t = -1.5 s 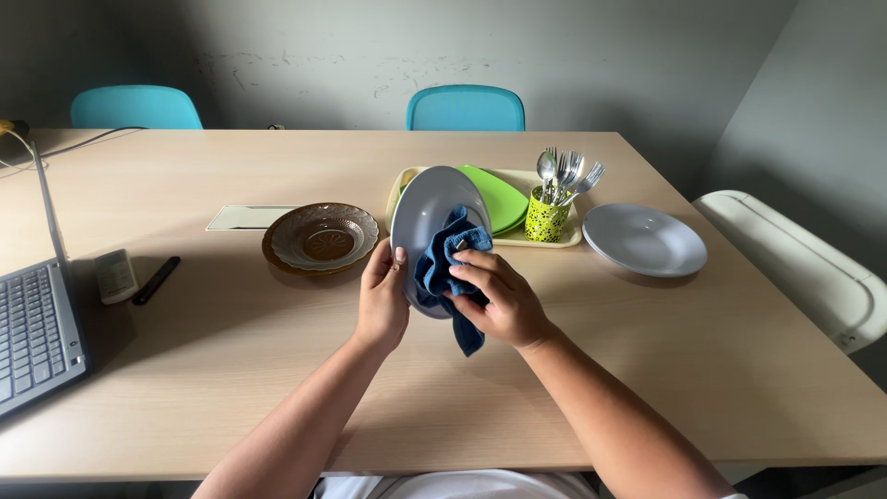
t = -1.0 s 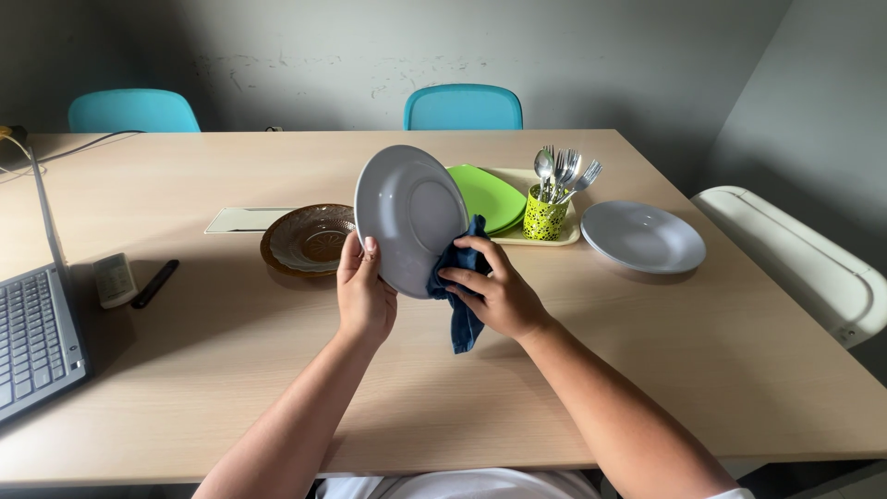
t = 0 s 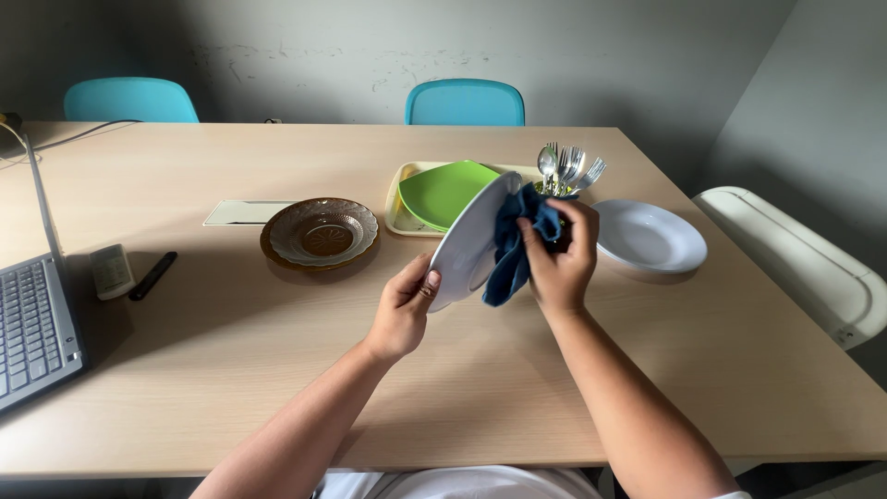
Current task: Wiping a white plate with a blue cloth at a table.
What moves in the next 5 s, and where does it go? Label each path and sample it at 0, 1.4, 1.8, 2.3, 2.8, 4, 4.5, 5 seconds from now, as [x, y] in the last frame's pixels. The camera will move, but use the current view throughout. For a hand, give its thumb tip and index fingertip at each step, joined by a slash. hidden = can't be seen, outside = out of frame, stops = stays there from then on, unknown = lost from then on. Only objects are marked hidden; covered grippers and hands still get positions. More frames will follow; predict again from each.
white plate: [473, 241] [441, 236] [459, 249] [461, 254] [459, 258] [436, 226] [461, 249] [474, 262]
blue cloth: [523, 237] [509, 236] [509, 233] [495, 241] [443, 266] [509, 246] [512, 247] [465, 275]
left hand: [440, 272]/[456, 252] [366, 237]/[382, 227] [402, 255]/[425, 251] [420, 271]/[443, 271] [401, 259]/[422, 253] [345, 233]/[360, 234] [390, 252]/[402, 275] [416, 263]/[431, 287]
right hand: [518, 219]/[545, 202] [503, 231]/[519, 202] [506, 228]/[519, 202] [482, 254]/[494, 218] [433, 311]/[421, 282] [481, 276]/[498, 238] [484, 265]/[514, 223] [445, 317]/[444, 281]

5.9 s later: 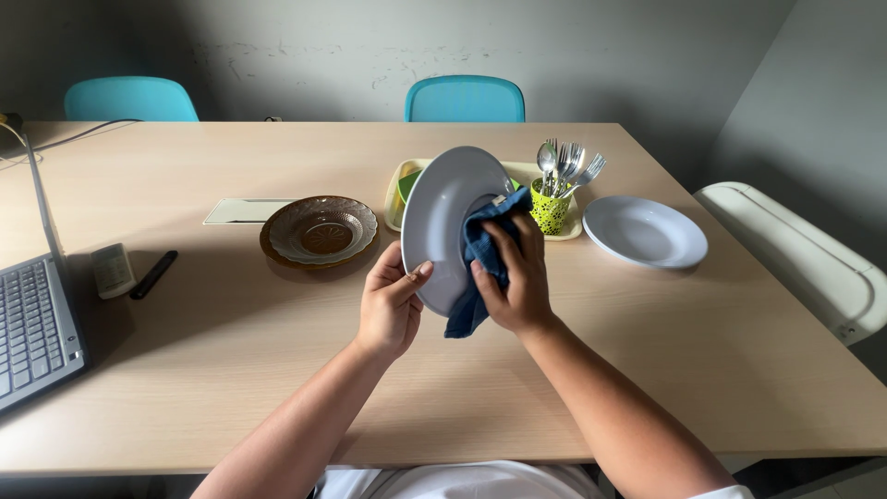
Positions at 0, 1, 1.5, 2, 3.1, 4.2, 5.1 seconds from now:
white plate: [459, 231] [489, 255] [472, 264] [467, 259] [430, 252] [438, 253] [432, 245]
blue cloth: [485, 252] [526, 237] [477, 254] [501, 246] [483, 268] [455, 237] [427, 271]
left hand: [425, 266]/[423, 250] [465, 315]/[471, 286] [451, 299]/[455, 272] [426, 253]/[446, 252] [374, 227]/[389, 240] [394, 233]/[408, 245] [385, 231]/[402, 244]
right hand: [471, 263]/[481, 225] [517, 227]/[527, 193] [456, 279]/[456, 238] [493, 232]/[505, 199] [474, 260]/[477, 225] [448, 251]/[443, 218] [437, 301]/[407, 254]

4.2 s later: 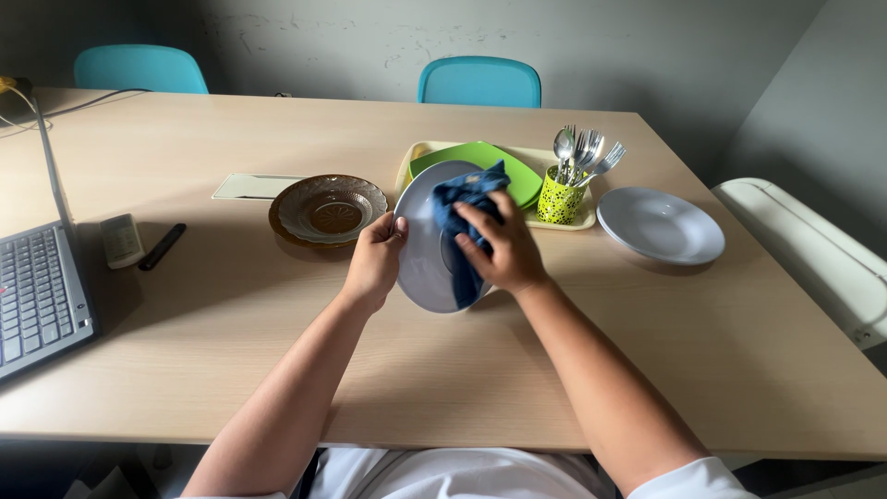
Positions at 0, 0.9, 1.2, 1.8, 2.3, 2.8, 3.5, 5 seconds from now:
white plate: [448, 237] [442, 229] [437, 232] [434, 232] [432, 234] [450, 231] [455, 233] [427, 206]
blue cloth: [466, 222] [436, 255] [482, 234] [444, 238] [480, 249] [504, 210] [461, 222] [507, 206]
left hand: [404, 216]/[417, 229] [395, 213]/[411, 227] [392, 213]/[409, 224] [389, 209]/[402, 226] [384, 212]/[399, 228] [410, 216]/[422, 223] [419, 218]/[426, 234] [347, 194]/[362, 197]
right hand: [458, 236]/[454, 202] [445, 286]/[416, 237] [488, 249]/[479, 201] [426, 279]/[421, 237] [476, 275]/[472, 241] [487, 221]/[504, 187] [441, 259]/[435, 225] [486, 220]/[499, 185]

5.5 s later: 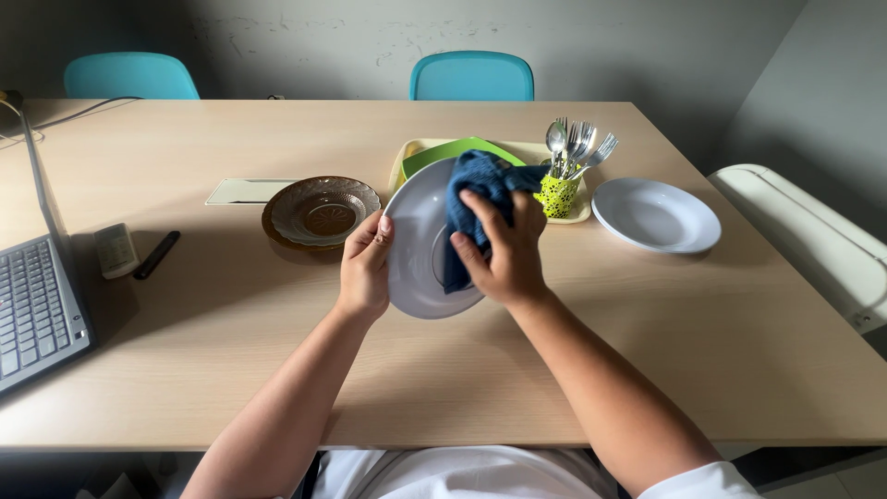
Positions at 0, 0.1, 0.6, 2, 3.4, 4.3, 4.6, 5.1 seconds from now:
white plate: [442, 238] [439, 233] [422, 212] [437, 212] [491, 206] [429, 206] [464, 240] [470, 244]
blue cloth: [481, 208] [469, 212] [499, 200] [524, 201] [544, 205] [447, 247] [503, 196] [446, 238]
left hand: [384, 216]/[399, 233] [377, 215]/[392, 232] [337, 207]/[353, 208] [340, 208]/[366, 200] [441, 259]/[448, 262] [375, 242]/[375, 224] [409, 262]/[420, 240] [419, 262]/[431, 237]
right hand: [451, 238]/[458, 192] [435, 258]/[433, 214] [478, 216]/[492, 172] [506, 187]/[525, 167] [520, 206]/[555, 178] [442, 282]/[441, 243] [483, 229]/[489, 192] [453, 269]/[440, 215]

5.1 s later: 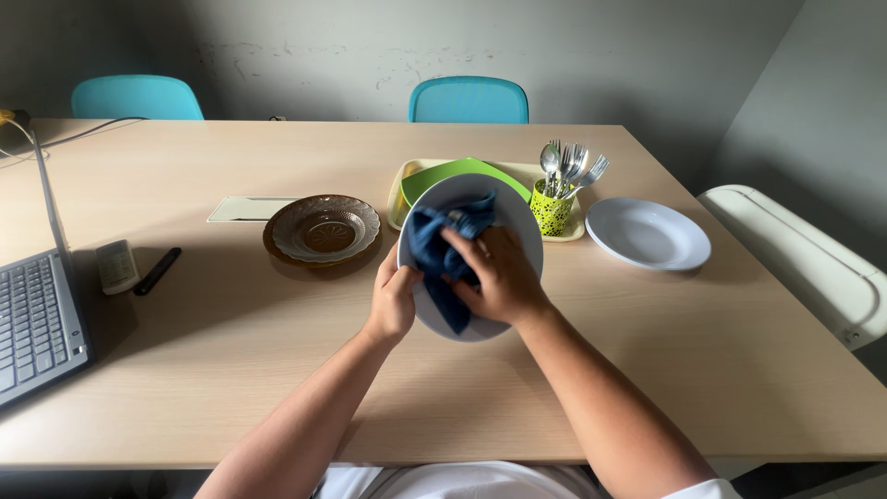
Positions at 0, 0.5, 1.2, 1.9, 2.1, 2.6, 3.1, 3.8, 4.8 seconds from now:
white plate: [470, 258] [425, 222] [463, 256] [430, 227] [423, 223] [473, 274] [445, 251] [474, 266] [427, 236]
blue cloth: [446, 252] [472, 241] [471, 227] [432, 286] [462, 259] [475, 241] [493, 232] [450, 264] [452, 281]
left hand: [421, 276]/[433, 251] [385, 259]/[386, 224] [421, 275]/[433, 241] [379, 238]/[390, 211] [373, 235]/[385, 210] [438, 271]/[452, 260] [406, 251]/[426, 237] [424, 261]/[446, 251] [369, 240]/[396, 233]
right hand: [453, 283]/[440, 230] [466, 266]/[467, 223] [458, 251]/[469, 216] [436, 299]/[426, 263] [466, 280]/[459, 240] [467, 257]/[473, 219] [485, 250]/[481, 213] [444, 279]/[440, 235] [453, 290]/[435, 262]

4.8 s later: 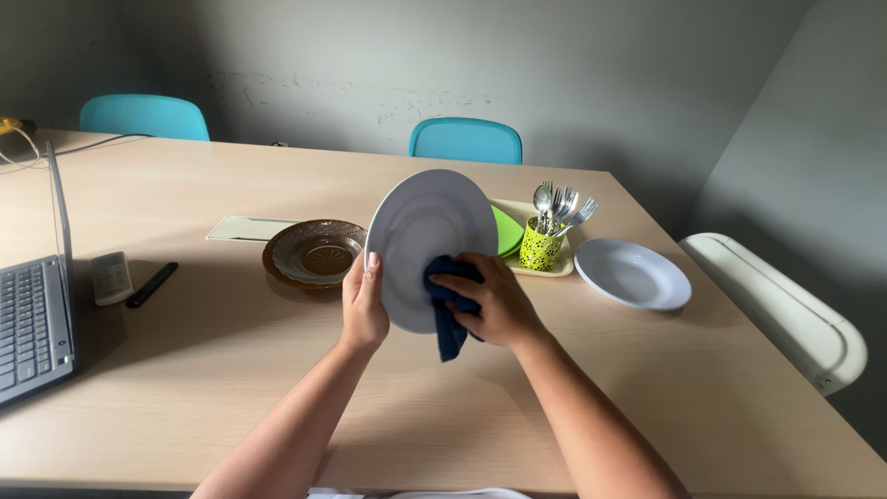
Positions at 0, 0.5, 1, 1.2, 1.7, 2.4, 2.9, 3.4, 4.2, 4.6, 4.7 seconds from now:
white plate: [431, 251] [471, 297] [444, 263] [424, 247] [416, 238] [450, 273] [468, 272] [477, 278] [465, 267] [429, 225] [433, 227]
blue cloth: [450, 297] [489, 264] [426, 327] [457, 301] [526, 272] [531, 293] [556, 269] [521, 312] [469, 278] [472, 270] [494, 264]
left hand: [374, 251]/[400, 247] [439, 287]/[451, 299] [374, 268]/[405, 263] [340, 246]/[380, 268] [363, 264]/[363, 259] [384, 294]/[388, 271] [400, 287]/[398, 252] [421, 309]/[425, 299] [426, 296]/[440, 291] [363, 254]/[378, 245] [361, 251]/[378, 241]
right hand: [451, 306]/[435, 278] [479, 273]/[482, 242] [423, 334]/[407, 308] [457, 306]/[446, 277] [526, 265]/[551, 237] [510, 291]/[530, 259] [519, 282]/[550, 250] [542, 273]/[546, 243] [455, 311]/[452, 277] [459, 297]/[453, 275] [479, 280]/[483, 252]

